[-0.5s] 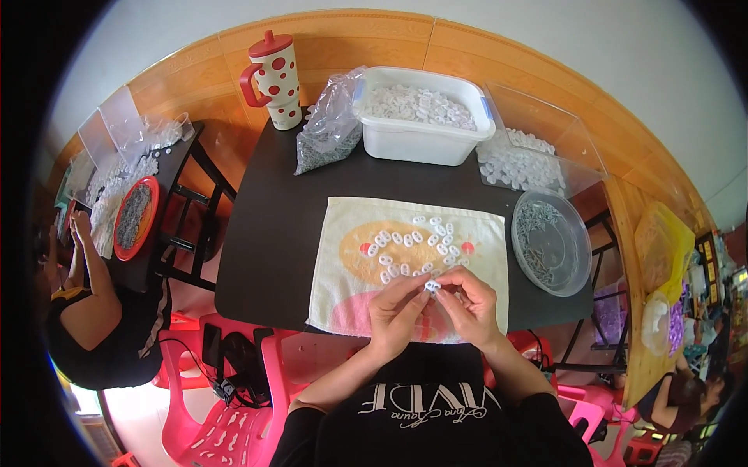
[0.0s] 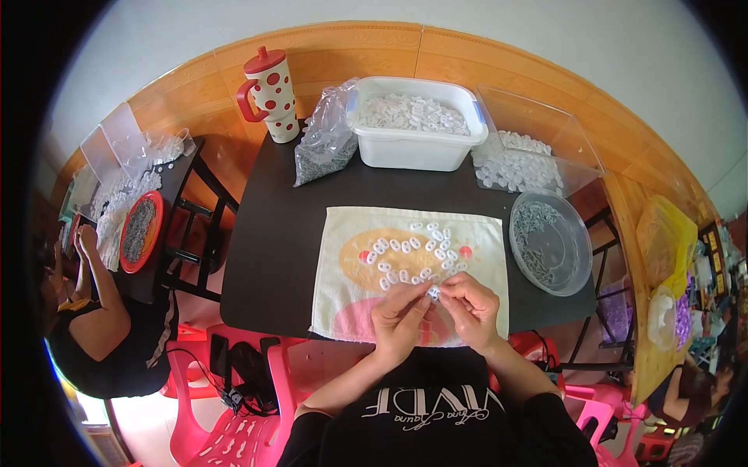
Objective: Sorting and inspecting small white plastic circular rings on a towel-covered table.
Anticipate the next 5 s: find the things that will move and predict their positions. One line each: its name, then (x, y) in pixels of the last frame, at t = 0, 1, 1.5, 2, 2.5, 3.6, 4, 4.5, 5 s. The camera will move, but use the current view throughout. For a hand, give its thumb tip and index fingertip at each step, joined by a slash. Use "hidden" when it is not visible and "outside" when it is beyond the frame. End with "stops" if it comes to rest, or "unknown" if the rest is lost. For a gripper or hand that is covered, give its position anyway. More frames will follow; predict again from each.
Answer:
small white plastic piece: (434, 292) hidden hidden hidden (433, 297) (431, 306) (432, 308) stops
left hand: (426, 302)/(429, 285) (410, 318)/(422, 310) (411, 327)/(420, 320) (411, 329)/(416, 327) (432, 311)/(437, 286) (431, 312)/(438, 291) (432, 314)/(437, 291) (438, 320)/(437, 293) (440, 321)/(436, 297)
right hand: (444, 296)/(441, 291) (436, 325)/(439, 322) (436, 333)/(439, 328) (433, 333)/(440, 328) (442, 301)/(442, 298) (442, 312)/(438, 308) stops

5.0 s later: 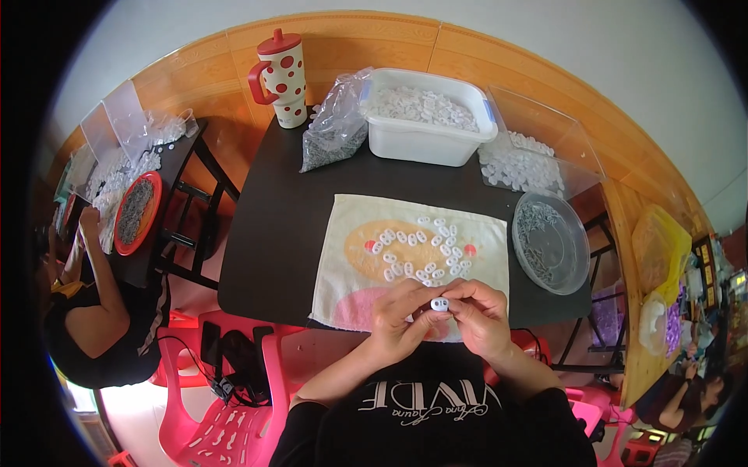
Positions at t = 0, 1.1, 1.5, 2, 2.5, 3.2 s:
left hand: (446, 313)/(443, 289) (435, 305)/(442, 298) (435, 305)/(442, 290) (428, 304)/(435, 293) (431, 308)/(436, 303) (435, 309)/(438, 310)
right hand: (449, 304)/(444, 298) (448, 292)/(449, 295) (446, 289)/(447, 296) (444, 302)/(442, 284) (448, 309)/(443, 290) (447, 314)/(441, 292)

